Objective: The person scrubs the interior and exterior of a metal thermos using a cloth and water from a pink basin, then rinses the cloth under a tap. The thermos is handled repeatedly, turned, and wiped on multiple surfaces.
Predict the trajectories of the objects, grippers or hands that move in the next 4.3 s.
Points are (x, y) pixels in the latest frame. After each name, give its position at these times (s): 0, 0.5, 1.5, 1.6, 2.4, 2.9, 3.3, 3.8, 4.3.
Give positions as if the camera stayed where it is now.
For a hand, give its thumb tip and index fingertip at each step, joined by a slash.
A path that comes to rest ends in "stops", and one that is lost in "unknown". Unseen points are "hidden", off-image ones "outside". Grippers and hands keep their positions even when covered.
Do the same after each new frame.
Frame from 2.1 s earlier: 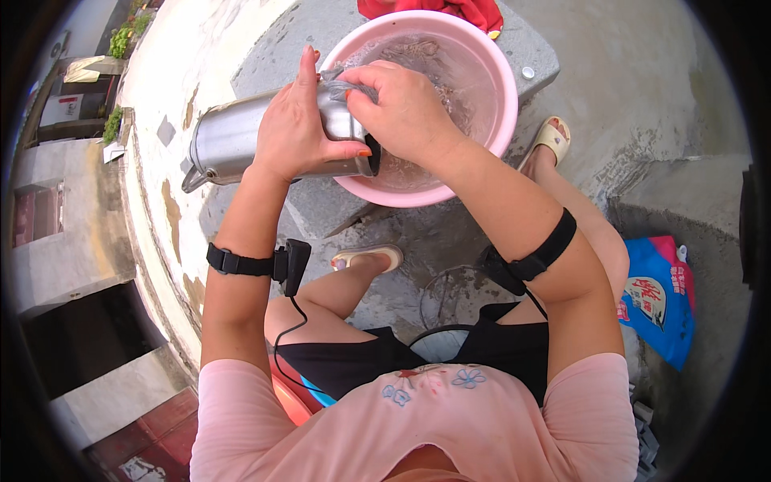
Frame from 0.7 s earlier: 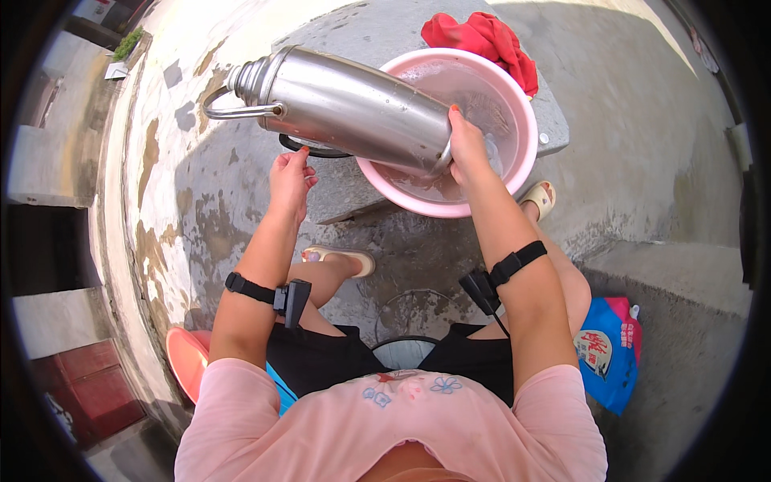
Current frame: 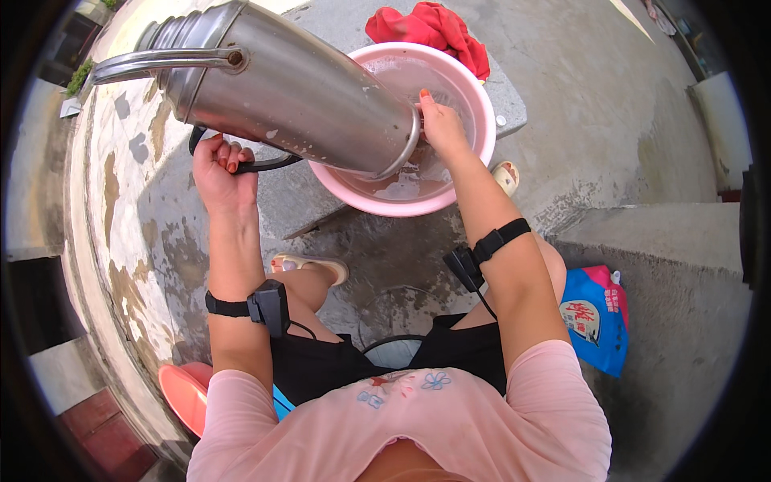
stainless steel thermos: (289, 94) (306, 65) (333, 73) (329, 70) (311, 75) (309, 55) (295, 50) (335, 70) (325, 71)
brown patterned cloth: (422, 157) (422, 157) (422, 157) (422, 157) (422, 157) (377, 164) (337, 101) (413, 113) (430, 122)
gray scrubbing pad: (418, 117) (368, 72) (412, 81) (417, 93) (419, 116) hidden hidden hidden hidden
left hand: (218, 135)/(213, 157) (279, 97)/(283, 112) (261, 117)/(262, 129) (253, 120)/(253, 134) (236, 124)/(232, 140) (270, 97)/(273, 99) (302, 99)/(303, 104) (272, 117)/(271, 113) (263, 116)/(262, 123)
right hand: (418, 95)/(411, 107) (365, 89)/(378, 56) (407, 80)/(405, 78) (417, 95)/(416, 97) (422, 122)/(424, 118) (397, 162)/(396, 158) (347, 84)/(356, 47) (427, 59)/(415, 48) (420, 108)/(425, 97)

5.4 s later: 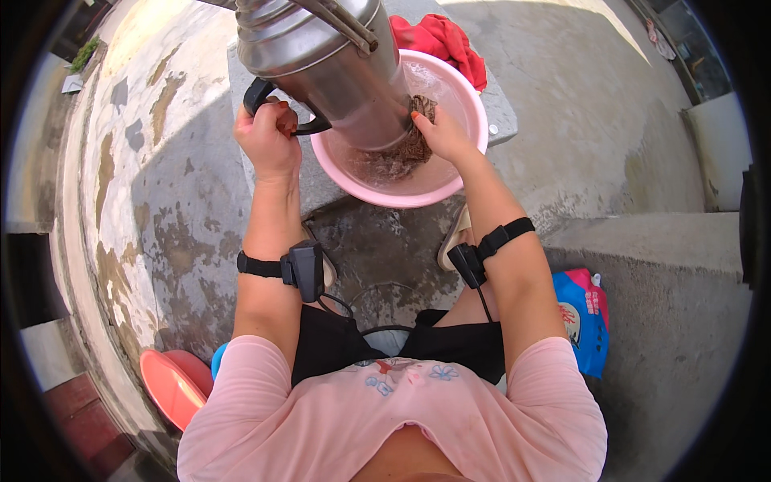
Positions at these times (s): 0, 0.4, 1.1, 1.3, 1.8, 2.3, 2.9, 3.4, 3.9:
stainless steel thermos: (337, 66) (342, 57) (259, 97) (190, 152) (187, 199) (220, 165) (230, 150) (240, 154) (240, 154)
brown patterned cloth: (407, 142) (392, 148) (392, 148) (392, 148) (392, 148) (392, 148) (392, 148) (387, 148) (390, 121)
left hand: (274, 104)/(271, 102) (257, 106)/(254, 113) (191, 99)/(207, 80) (138, 142)/(158, 115) (151, 161)/(176, 136) (188, 120)/(212, 109) (195, 110)/(213, 105) (298, 211)/(314, 200) (355, 108)/(378, 109)
right hand: (419, 109)/(425, 112) (461, 87)/(428, 91) (395, 121)/(361, 132) (340, 133)/(314, 142) (264, 240)/(272, 149) (260, 225)/(289, 146) (276, 202)/(303, 136) (395, 145)/(399, 137) (372, 122)/(405, 108)

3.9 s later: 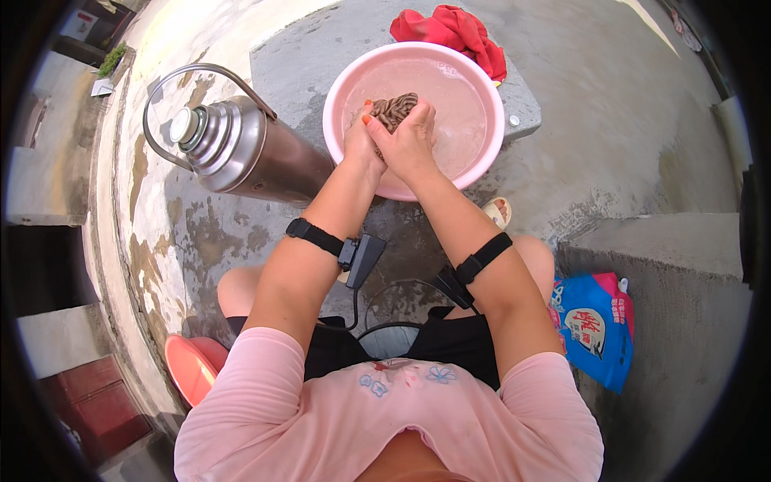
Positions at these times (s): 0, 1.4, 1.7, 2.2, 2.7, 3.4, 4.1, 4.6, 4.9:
stainless steel thermos: (255, 151) (255, 151) (255, 151) (232, 140) (233, 162) (232, 169) (253, 153) (251, 140) (256, 138)
brown patterned cloth: (393, 112) (393, 108) (327, 139) (241, 156) (275, 167) (293, 170) (214, 148) (211, 161) (261, 218)
left hand: (366, 102)/(391, 102) (371, 78)/(378, 87) (282, 139)/(273, 130) (191, 144)/(207, 130) (179, 162)/(194, 144) (172, 176)/(182, 156) (201, 146)/(208, 130) (209, 144)/(216, 131) (206, 154)/(209, 150)
right hand: (381, 115)/(414, 99) (426, 98)/(404, 97) (349, 114)/(336, 107) (256, 160)/(270, 121) (288, 165)/(290, 141) (304, 141)/(316, 134) (242, 125)/(237, 95) (260, 154)/(240, 123) (305, 208)/(286, 196)

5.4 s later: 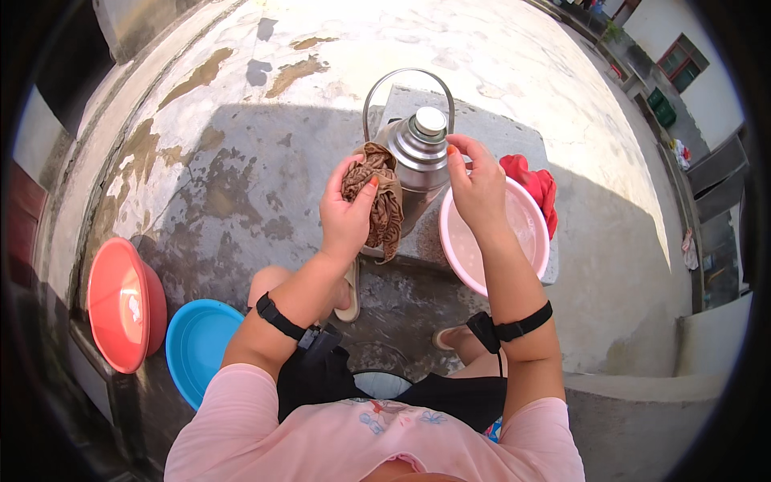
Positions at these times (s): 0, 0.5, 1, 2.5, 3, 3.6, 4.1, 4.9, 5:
stainless steel thermos: (416, 166) (404, 176) (400, 151) (418, 176) (413, 177) (424, 180) (421, 169) (386, 176) (380, 194)
brown patterned cloth: (376, 195) (386, 160) (385, 192) (452, 225) (436, 182) (450, 155) (428, 197) (435, 177) (404, 155)
left hand: (379, 185)/(367, 161) (411, 104)/(407, 105) (440, 199)/(436, 174) (455, 213)/(453, 192) (444, 146)/(422, 116) (437, 148)/(417, 117) (434, 146)/(410, 120) (373, 148)/(374, 118) (374, 153)/(372, 122)
right hand: (445, 152)/(447, 142) (434, 110)/(425, 108) (438, 107)/(423, 108) (440, 219)/(464, 193) (444, 179)/(448, 156) (448, 142)/(446, 135) (414, 212)/(441, 196) (427, 176)/(442, 156) (409, 154)/(422, 130)

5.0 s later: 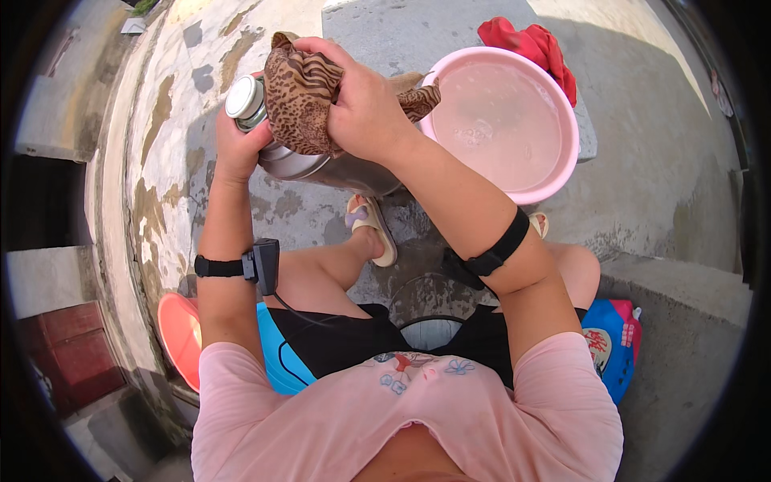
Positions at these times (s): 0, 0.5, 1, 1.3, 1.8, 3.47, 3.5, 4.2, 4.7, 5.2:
stainless steel thermos: (316, 151) (337, 137) (342, 138) (342, 140) (341, 115) (353, 110) stops
brown patterned cloth: (307, 99) (410, 64) (407, 132) (404, 136) (407, 148) (412, 161) (413, 161) (439, 138) (423, 128) (485, 131)
left hand: (276, 116)/(268, 80) (295, 136)/(297, 76) (312, 143)/(322, 78) (312, 134)/(296, 75) (314, 97)/(309, 53) (330, 92)/(329, 47) (330, 92)/(329, 46) (335, 88)/(332, 46) (335, 82)/(331, 45) (332, 81)/(308, 35)
right hand: (312, 93)/(313, 57) (412, 39)/(411, 39) (401, 129)/(402, 116) (395, 136)/(405, 120) (403, 151)/(409, 139) (377, 153)/(400, 116) (380, 149)/(400, 113) (418, 125)/(442, 94) (436, 98)/(420, 93) (524, 112)/(524, 84)

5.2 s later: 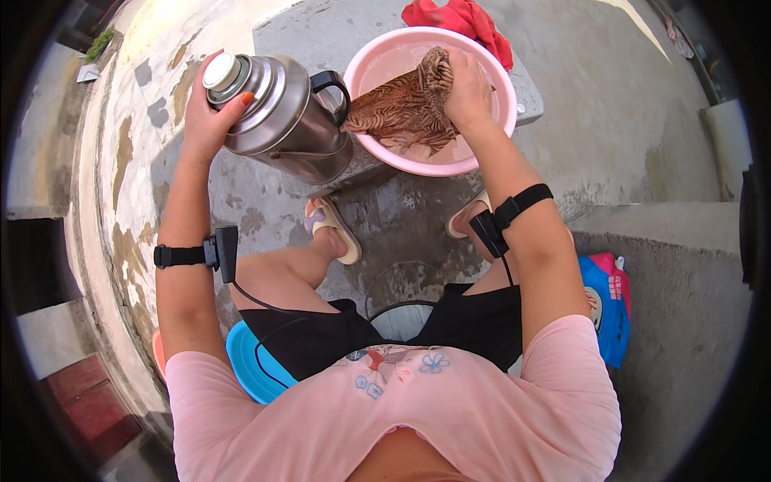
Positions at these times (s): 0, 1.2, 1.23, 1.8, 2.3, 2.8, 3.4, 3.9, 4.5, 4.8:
stainless steel thermos: (286, 117) (282, 115) (282, 115) (294, 118) (302, 122) (125, 220) (94, 354) (141, 458) outside outside
brown patterned cloth: (404, 108) (423, 124) (423, 124) (423, 124) (423, 124) hidden hidden hidden hidden hidden
left hand: (245, 95)/(223, 58) (371, 156)/(360, 150) (366, 155)/(355, 148) (249, 147)/(235, 145) (234, 129)/(257, 118) (101, 232)/(124, 207) (87, 410)/(96, 387) outside outside outside
right hand: (449, 83)/(442, 55) (441, 95)/(444, 83) (439, 95)/(442, 81) (344, 89)/(358, 63) (360, 108)/(361, 103) (191, 193)/(200, 179) (76, 318)/(78, 316) (89, 434)/(91, 435) outside/(237, 481) outside

